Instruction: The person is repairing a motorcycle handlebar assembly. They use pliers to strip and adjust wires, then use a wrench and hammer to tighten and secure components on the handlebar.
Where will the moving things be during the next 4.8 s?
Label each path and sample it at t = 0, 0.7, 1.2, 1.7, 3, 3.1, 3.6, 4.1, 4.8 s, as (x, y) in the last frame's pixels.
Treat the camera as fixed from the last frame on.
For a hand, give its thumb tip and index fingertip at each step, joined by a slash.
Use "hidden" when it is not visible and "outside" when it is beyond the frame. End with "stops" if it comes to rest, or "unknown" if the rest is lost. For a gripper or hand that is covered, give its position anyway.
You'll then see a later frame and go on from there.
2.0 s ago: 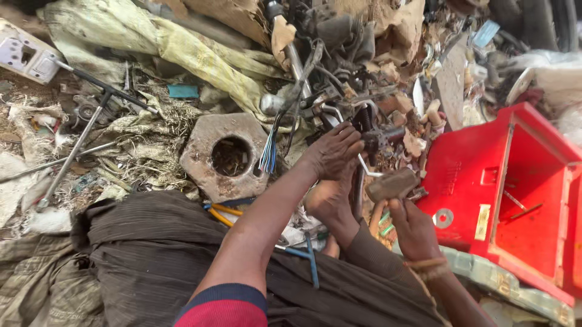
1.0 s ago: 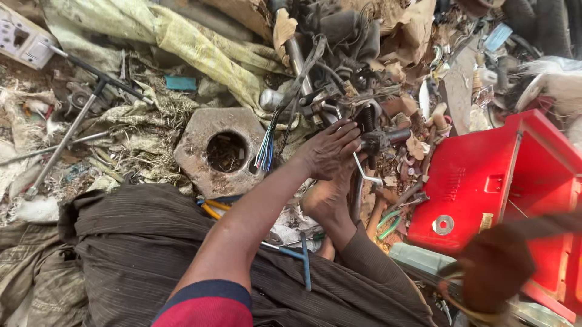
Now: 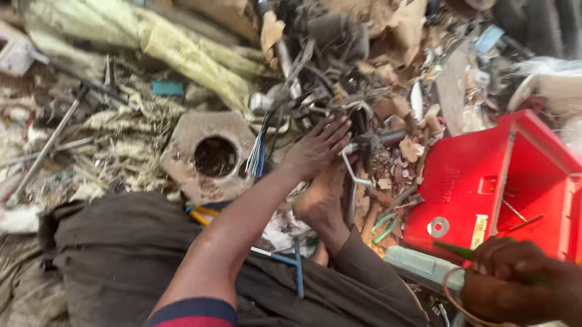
green-handled hammer: (500, 262) (398, 256) (299, 269) (297, 257) stops
silver offset ring wrench: (341, 150) (349, 140) (352, 146) (361, 169) (362, 111) (358, 111) (368, 147) (359, 137) (367, 117)
left hand: (331, 151)/(348, 132) (354, 161)/(357, 161) (350, 178)/(349, 179) (345, 170)/(359, 158) (302, 137)/(303, 127) (302, 138)/(302, 129) (317, 146)/(319, 114) (341, 196)/(328, 193) (328, 185)/(310, 181)
right hand: (461, 240)/(463, 241) (407, 237)/(390, 249) (287, 236)/(282, 250) (372, 193)/(367, 179) (381, 124)/(376, 117) (382, 123)/(378, 116) (388, 161)/(396, 150) (349, 162)/(347, 149) (373, 123)/(375, 128)

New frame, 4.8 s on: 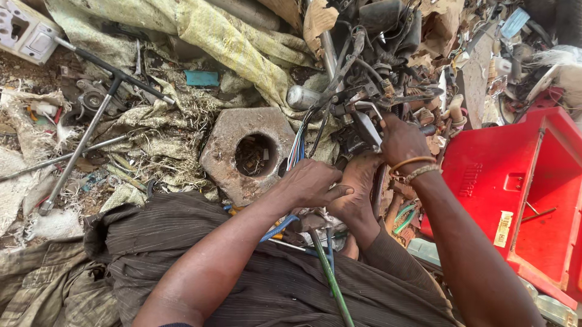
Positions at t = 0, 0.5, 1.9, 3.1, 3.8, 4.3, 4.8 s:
green-handled hammer: (327, 268) (327, 268) (327, 268) (358, 276) (480, 232) (507, 245) (448, 222)
silver offset ring wrench: (380, 120) (376, 125) (382, 139) (392, 164) (391, 161) (384, 163) (381, 152)
left hand: (350, 193)/(329, 187) (346, 192)/(326, 187) (339, 186)/(323, 181) (386, 162)/(369, 163) (389, 159)/(385, 158) (383, 152)/(412, 140) (417, 140)/(418, 130)
right hand: (388, 127)/(388, 131) (377, 133)/(379, 118) (383, 151)/(392, 147) (343, 280)/(347, 269) (463, 239)/(459, 232) (474, 235)/(478, 233) (442, 229)/(438, 234)

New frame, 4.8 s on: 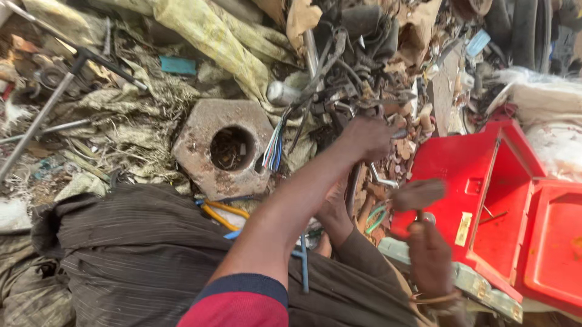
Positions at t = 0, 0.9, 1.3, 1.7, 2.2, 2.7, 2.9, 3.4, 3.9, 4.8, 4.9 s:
green-handled hammer: (421, 218) (400, 205) (389, 206) (444, 259) (373, 224) (379, 241) stops
silver offset ring wrench: (364, 145) (364, 145) (364, 145) (364, 145) (367, 154) (357, 144) (363, 146) (371, 140) (365, 126) (360, 149) (360, 149)
left hand: (395, 139)/(396, 131) (390, 132)/(392, 120) (385, 142)/(389, 125) (379, 129)/(361, 132) (364, 157)/(361, 144) (320, 216)/(306, 212) (319, 217)/(301, 209) (321, 212)/(305, 208) (325, 215)/(297, 214) (351, 176)/(350, 168) (383, 149)/(371, 151)
right hand: (415, 227)/(411, 231) (399, 211)/(396, 221) (389, 225)/(389, 227) (399, 236)/(395, 227) (363, 206)/(356, 215) (350, 166)/(358, 155) (358, 170)/(363, 156) (370, 172)/(371, 152) (375, 156)/(376, 139) (389, 184)/(407, 161) (402, 197)/(411, 189)

